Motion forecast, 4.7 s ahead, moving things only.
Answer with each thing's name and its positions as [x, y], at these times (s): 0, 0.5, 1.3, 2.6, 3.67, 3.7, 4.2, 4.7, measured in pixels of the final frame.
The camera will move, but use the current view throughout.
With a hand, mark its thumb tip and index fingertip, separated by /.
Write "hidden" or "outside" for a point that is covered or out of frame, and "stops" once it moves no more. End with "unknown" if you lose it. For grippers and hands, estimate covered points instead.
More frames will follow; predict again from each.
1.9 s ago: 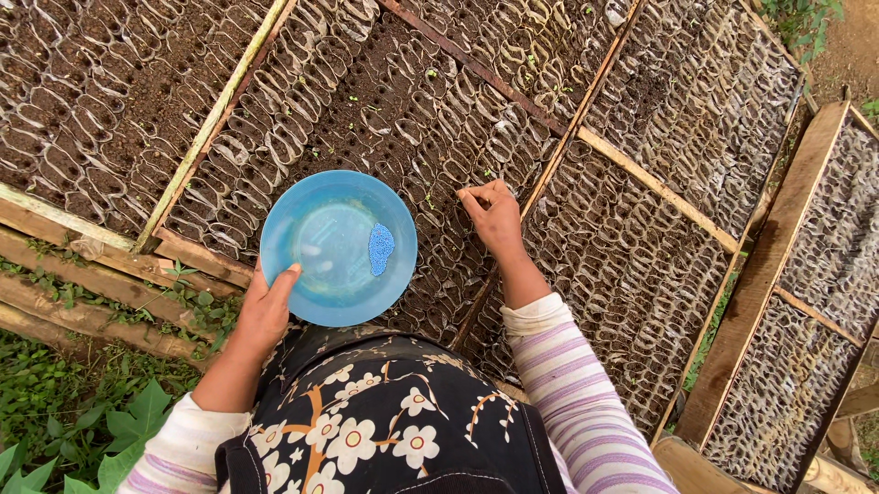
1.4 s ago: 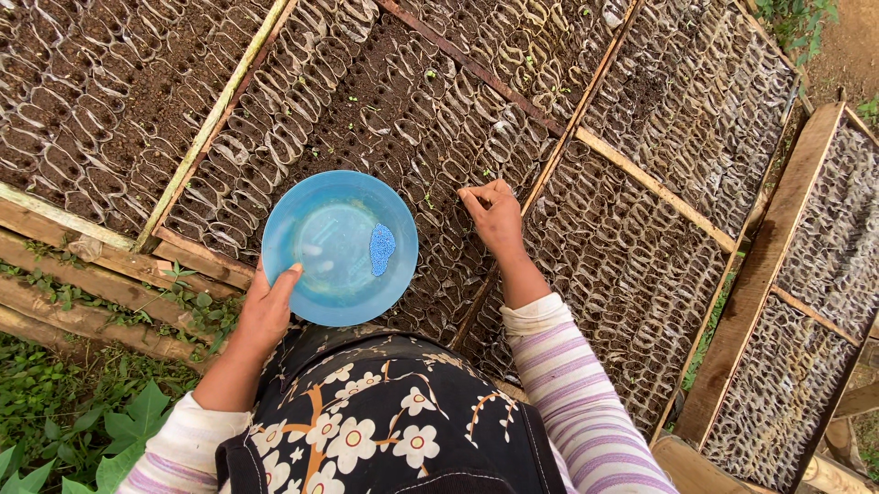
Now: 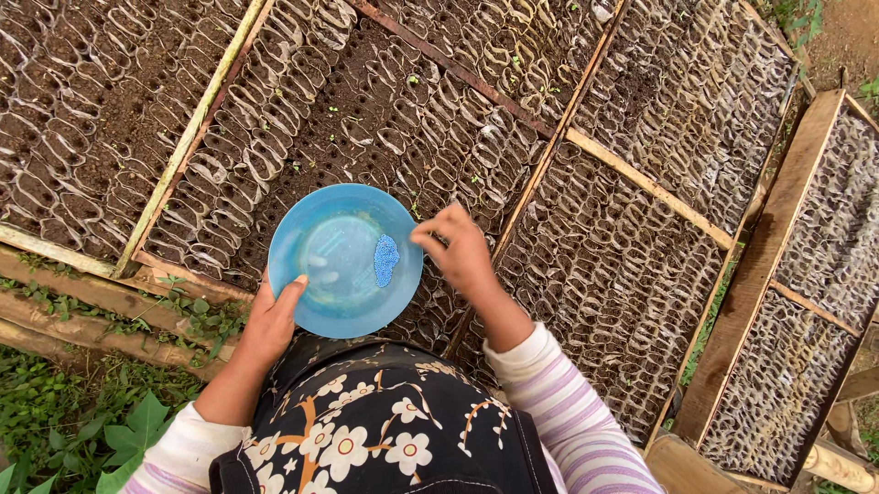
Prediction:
right hand: [411, 239]/[415, 237] [451, 196]/[453, 191] [451, 180]/[454, 178] [460, 168]/[460, 167] [459, 169]/[459, 165] [459, 169]/[459, 165] [454, 174]/[456, 167] [459, 168]/[458, 165]

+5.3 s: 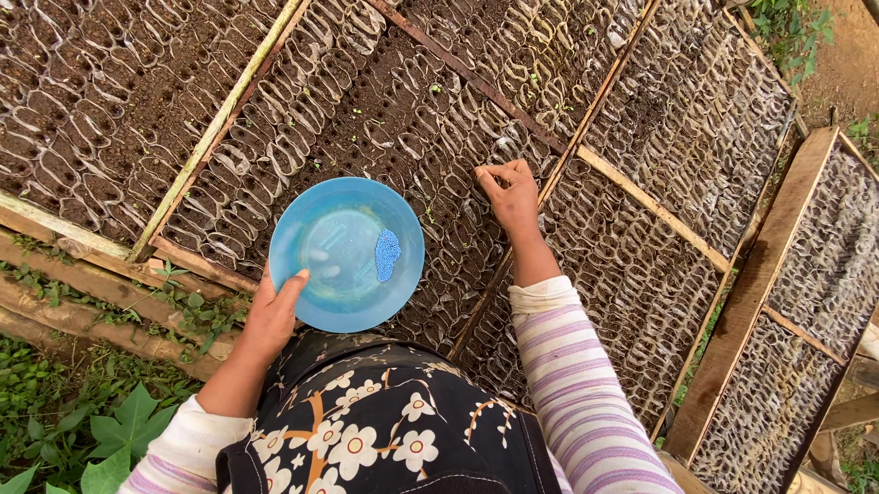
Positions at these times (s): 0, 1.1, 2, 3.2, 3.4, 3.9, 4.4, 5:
blue plastic bowl of blue seeds: [346, 255] [372, 231] [389, 209] [339, 163] [346, 156] [381, 152] [398, 163] [386, 156]
left hand: [305, 279]/[296, 249] [330, 240]/[321, 203] [351, 195]/[354, 183] [289, 190]/[295, 173] [297, 175]/[301, 162] [341, 152]/[341, 139] [358, 158]/[357, 150] [345, 157]/[343, 151]
right hand: [479, 171]/[481, 167] [412, 243]/[420, 243] [426, 225]/[434, 228] [480, 165]/[492, 166] [487, 165]/[491, 163] [457, 168]/[460, 171] [443, 164]/[452, 165] [490, 161]/[490, 149]

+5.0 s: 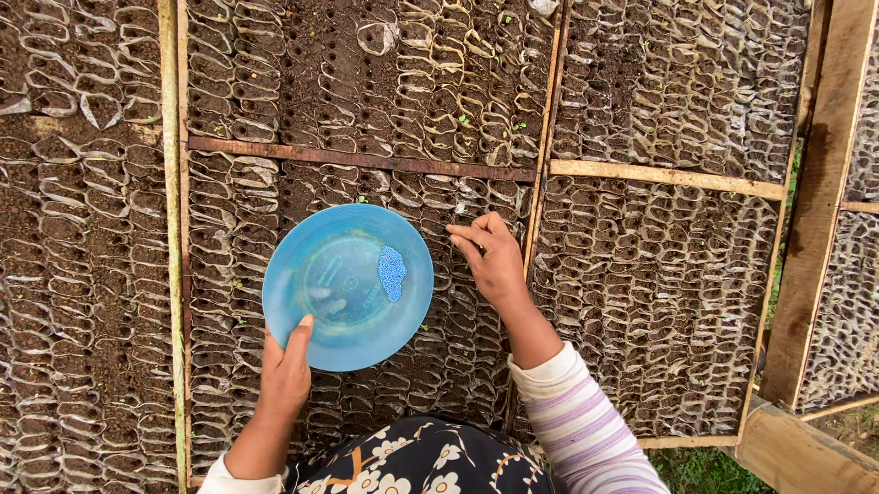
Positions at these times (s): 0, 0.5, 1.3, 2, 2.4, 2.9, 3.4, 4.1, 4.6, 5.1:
left hand: [307, 323]/[304, 305] [319, 323]/[315, 299] [309, 316]/[304, 298] [306, 316]/[302, 300] [304, 316]/[295, 294] [300, 314]/[291, 291] stops
right hand: [454, 240]/[449, 226] [407, 288]/[410, 283] [447, 225]/[455, 219] [458, 209]/[459, 198] [498, 190]/[482, 178] [497, 218]/[495, 209] [476, 226]/[467, 217] [465, 227]/[456, 219] [466, 225]/[461, 214] [476, 220]/[471, 210]

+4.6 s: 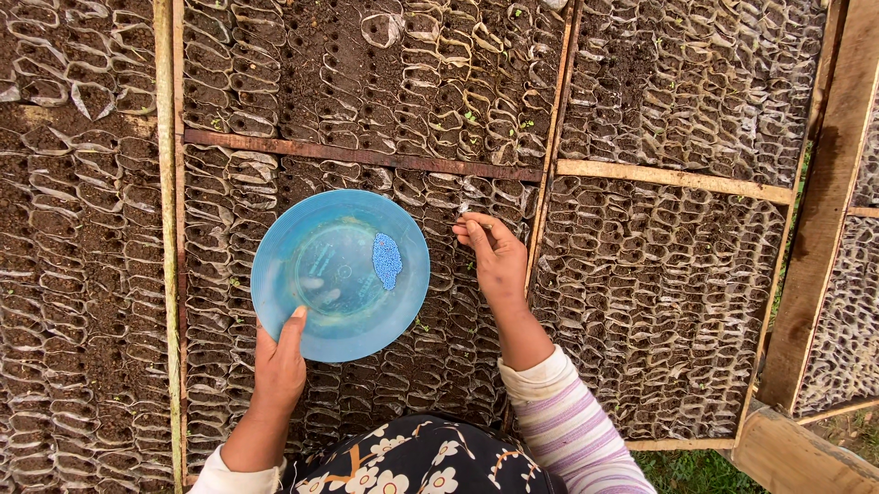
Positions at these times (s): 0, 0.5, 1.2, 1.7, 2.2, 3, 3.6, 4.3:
blue plastic bowl of blue seeds: [341, 276] [341, 275] [341, 274] [352, 275] [362, 278] [362, 273] [347, 259] [341, 261]
small thin wooden stick: hidden [464, 219] [468, 224] [471, 229] [413, 263] [418, 261] [451, 185] hidden
left hand: [299, 314]/[288, 285] [299, 313]/[289, 286] [299, 315]/[288, 288] [309, 314]/[302, 292] [324, 316]/[307, 282] [324, 304]/[320, 280] [307, 297]/[301, 283] [302, 298]/[294, 278]
right hand: [470, 226]/[464, 215] [480, 222]/[474, 211] [461, 221]/[462, 213] [492, 214]/[476, 214] [416, 265]/[417, 250] [424, 264]/[424, 257] [460, 192]/[457, 183] [464, 189]/[462, 177]

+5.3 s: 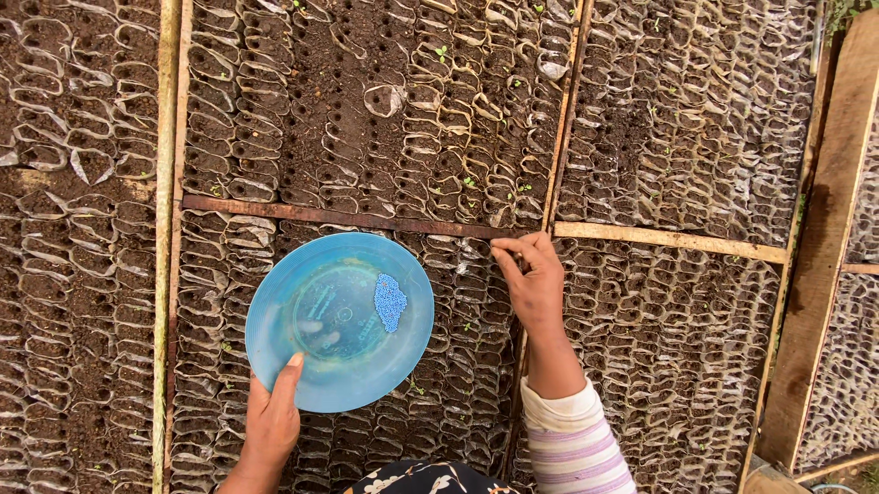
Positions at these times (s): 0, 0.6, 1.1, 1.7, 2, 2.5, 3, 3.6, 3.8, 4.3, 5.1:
blue plastic bowl of blue seeds: [339, 321] [364, 329] [385, 340] [379, 331] [376, 331] [370, 331] [382, 338] [367, 342] [363, 340] [356, 338] [371, 363]
left hand: [294, 362]/[291, 337] [321, 365]/[316, 335] [342, 372]/[341, 339] [336, 365]/[333, 341] [334, 366]/[338, 348] [327, 368]/[322, 339] [339, 373]/[339, 342] [325, 378]/[322, 344] [319, 376]/[314, 346] [312, 378]/[308, 352] [327, 398]/[327, 363]
right hand: [494, 254]/[495, 243] [442, 314]/[446, 307] [429, 338]/[438, 331] [492, 267]/[494, 259] [490, 260]/[490, 258] [489, 278]/[489, 272] [426, 339]/[434, 318] [463, 308]/[467, 302] [461, 287]/[472, 281] [465, 299]/[466, 288] [412, 378]/[428, 377]

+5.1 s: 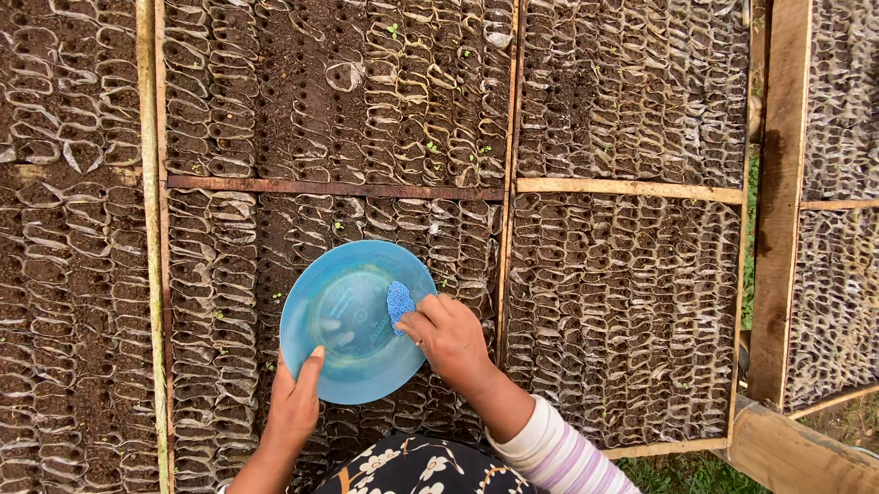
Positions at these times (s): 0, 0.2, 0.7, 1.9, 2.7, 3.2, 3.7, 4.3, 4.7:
blue plastic bowl of blue seeds: [358, 321] [353, 323] [339, 320] [332, 361] [325, 379] [336, 366] [349, 365] [323, 365] [319, 364]
left hand: [318, 352]/[317, 325] [314, 356]/[315, 329] [298, 357]/[292, 331] [288, 402]/[284, 366] [282, 422]/[281, 385] [294, 409]/[271, 368] [310, 399]/[286, 354] [284, 405]/[258, 363] [279, 405]/[252, 364]
right hand: [395, 324]/[410, 323] [415, 312]/[421, 304] [432, 283]/[435, 279] [451, 294]/[442, 289] [464, 293]/[464, 313] [444, 279]/[446, 276] [398, 357]/[406, 350] [444, 304]/[448, 298] [442, 295]/[443, 290]

